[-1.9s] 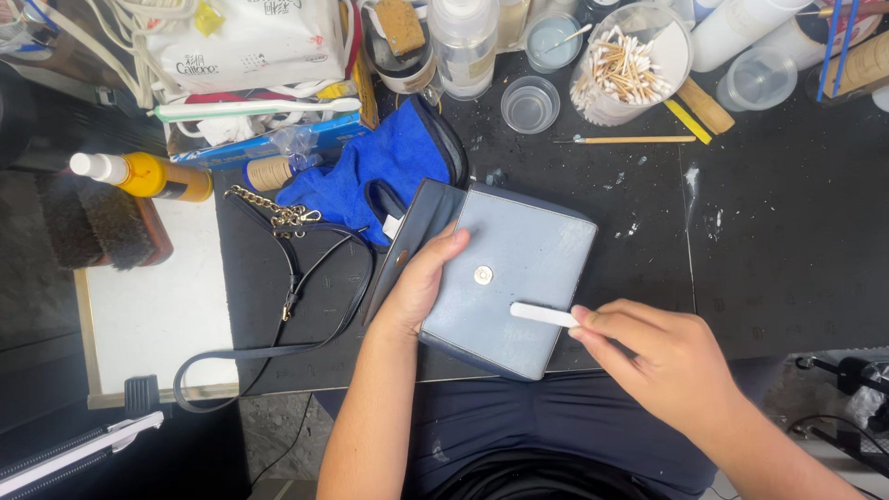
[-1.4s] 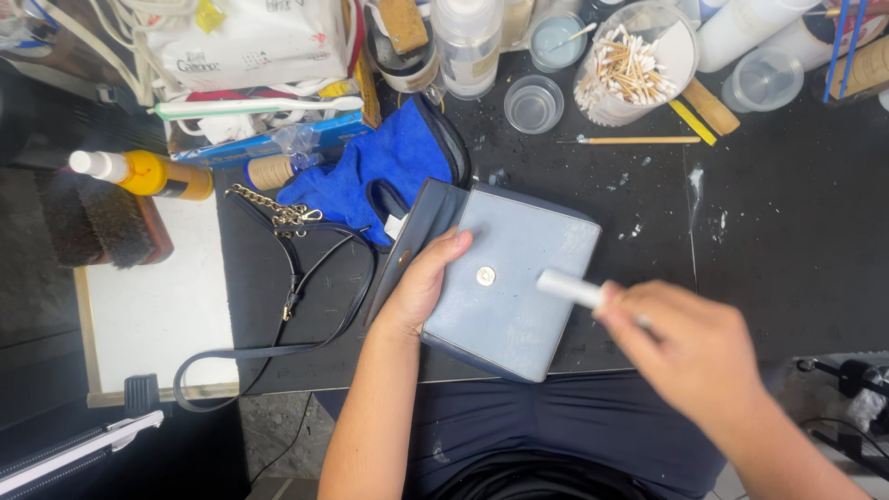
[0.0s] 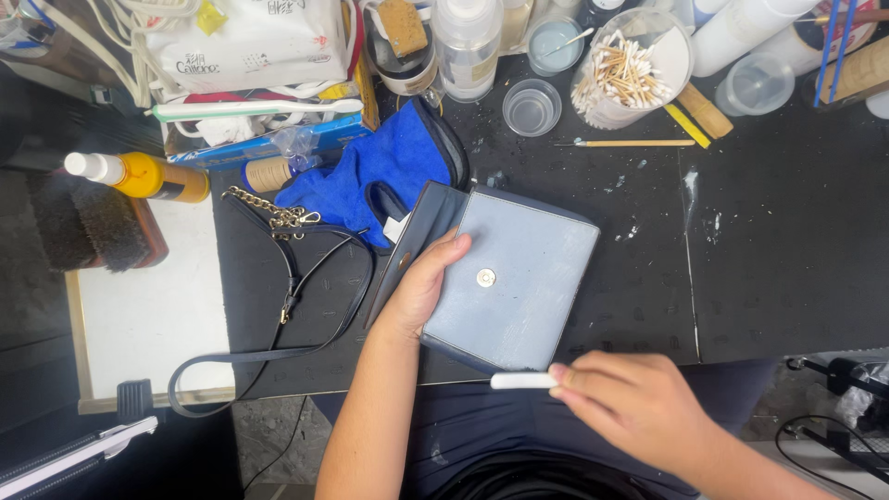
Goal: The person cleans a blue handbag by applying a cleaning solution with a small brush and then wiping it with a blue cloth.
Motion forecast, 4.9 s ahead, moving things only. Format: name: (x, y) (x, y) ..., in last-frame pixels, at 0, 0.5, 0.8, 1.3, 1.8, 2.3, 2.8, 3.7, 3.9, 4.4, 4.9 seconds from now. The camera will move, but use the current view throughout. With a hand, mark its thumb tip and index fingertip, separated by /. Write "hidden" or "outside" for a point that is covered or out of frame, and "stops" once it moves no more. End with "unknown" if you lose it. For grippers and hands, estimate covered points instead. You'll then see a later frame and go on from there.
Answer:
small white brush with black bristles: (550, 381) (607, 269) (581, 292) (598, 262) (616, 243) (572, 313) (598, 290) (613, 284) (603, 291) (603, 271) (578, 298)
right hand: (557, 394)/(559, 375) (615, 284)/(623, 284) (593, 312)/(604, 309) (608, 281)/(615, 264) (619, 252)/(626, 248) (581, 330)/(589, 322) (600, 301)/(605, 306) (615, 298)/(616, 289) (607, 309)/(610, 302) (612, 279)/(606, 262) (578, 312)/(581, 290)

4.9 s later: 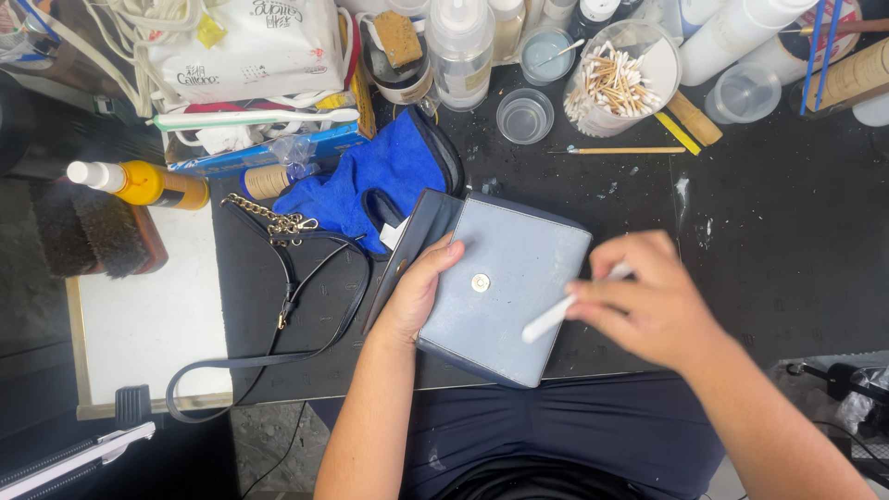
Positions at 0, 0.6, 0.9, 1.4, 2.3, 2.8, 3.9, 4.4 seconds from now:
small white brush with black bristles: (572, 303) (569, 309) (560, 315) (593, 265) (535, 345) (589, 278) (572, 126) (560, 137)
right hand: (573, 316)/(574, 295) (570, 321)/(576, 302) (560, 325)/(565, 308) (588, 273)/(596, 253) (533, 358)/(545, 347) (586, 288)/(595, 270) (584, 156)/(577, 121) (568, 161)/(563, 127)

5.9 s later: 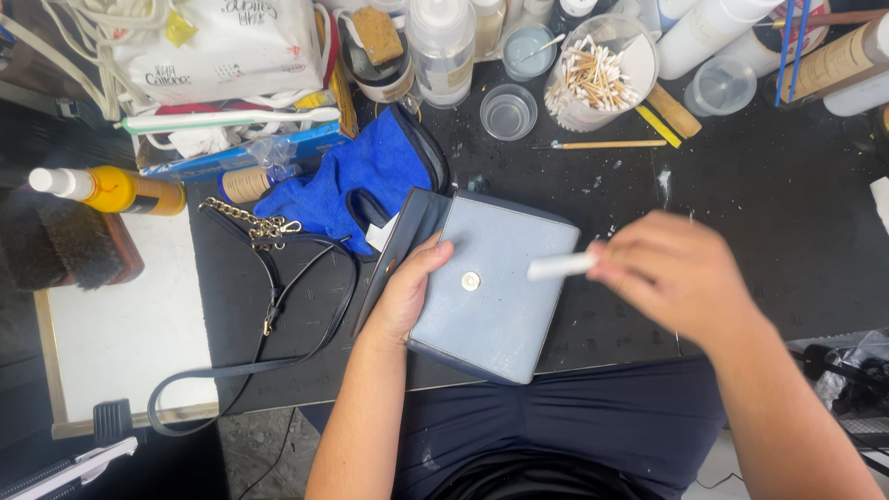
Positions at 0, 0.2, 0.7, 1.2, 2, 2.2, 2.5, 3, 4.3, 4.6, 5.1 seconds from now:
small white brush with black bristles: (589, 262) (557, 313) (597, 248) (547, 318) (556, 297) (531, 346) (573, 307) (543, 369) (602, 285) (581, 298) (598, 265)
right hand: (591, 285)/(592, 268) (568, 311)/(576, 305) (596, 266)/(601, 266) (560, 322)/(562, 309) (557, 315)/(565, 308) (544, 346)/(544, 332) (569, 318)/(586, 309) (547, 371)/(560, 358) (595, 291)/(599, 284) (578, 308)/(586, 297) (595, 278)/(608, 271)

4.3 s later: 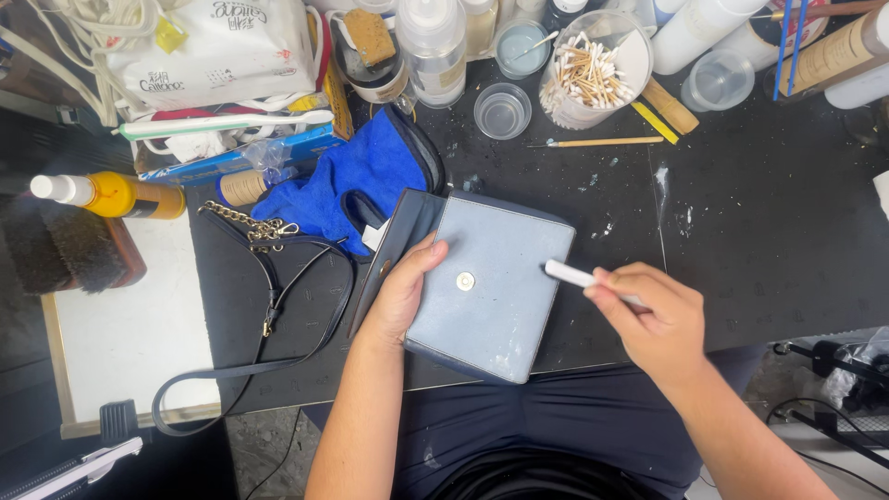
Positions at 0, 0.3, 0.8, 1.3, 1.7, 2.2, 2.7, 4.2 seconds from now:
small white brush with black bristles: (597, 285) (575, 298) (591, 265) (566, 290) (585, 256) (566, 287) (601, 247) (646, 221)
right hand: (590, 291)/(593, 284) (572, 308)/(580, 297) (588, 278)/(601, 271) (567, 301)/(585, 294) (580, 281)/(598, 281) (572, 291)/(588, 280) (595, 258)/(613, 258) (651, 232)/(663, 226)

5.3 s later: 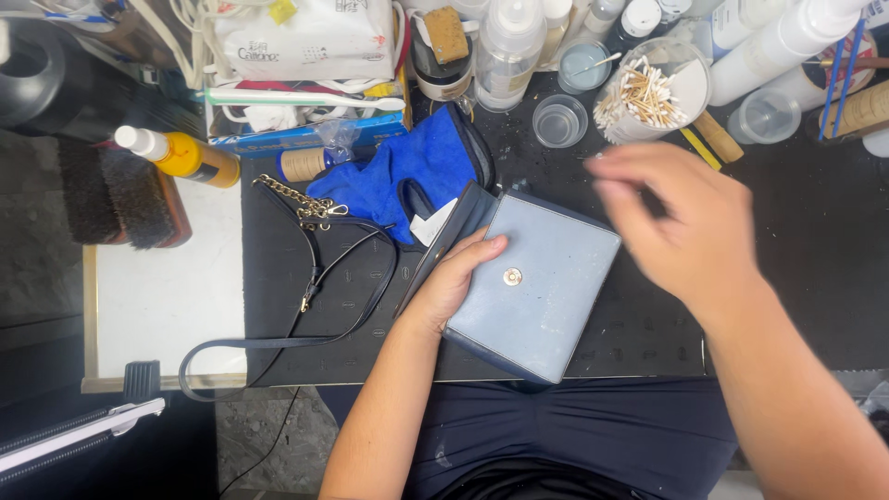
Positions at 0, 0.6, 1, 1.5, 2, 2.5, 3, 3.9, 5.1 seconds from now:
blue leather handbag: (520, 283) (506, 305) (510, 298) (514, 306) (521, 280) stops
blue microfiber cloth: (411, 167) (384, 182) (371, 183) (369, 193) (721, 333) (604, 283) (597, 270) (572, 321) (595, 299)
right hand: (600, 186)/(604, 168) (388, 190)/(363, 174) (380, 207)/(364, 196) (442, 167)/(440, 153) (816, 320)/(811, 298) (599, 268)/(604, 227) (581, 300)/(573, 255) (534, 378)/(528, 364) (563, 328)/(558, 310)

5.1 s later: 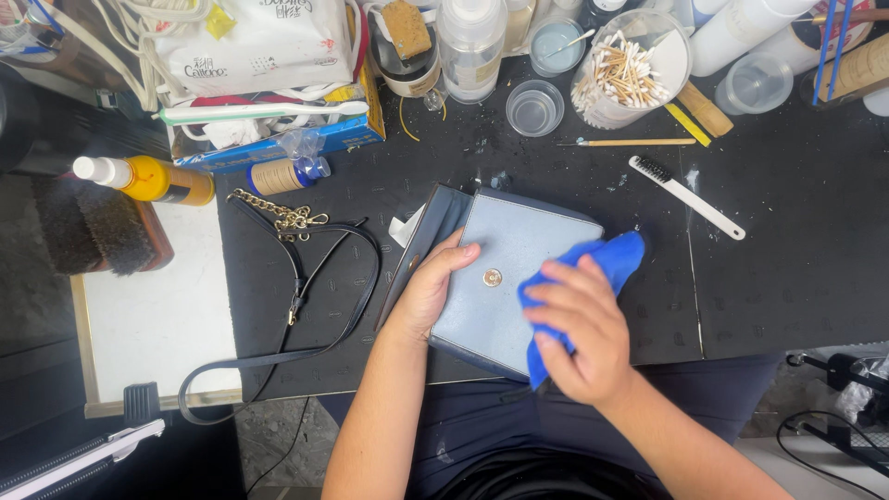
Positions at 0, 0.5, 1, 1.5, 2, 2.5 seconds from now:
blue microfiber cloth: (576, 294) (560, 322) (569, 328) (571, 268) (571, 357) (738, 275)
right hand: (540, 329)/(534, 311) (537, 355)/(531, 322) (549, 332)/(559, 295) (548, 285)/(547, 233) (572, 398)/(554, 393) (743, 264)/(767, 265)

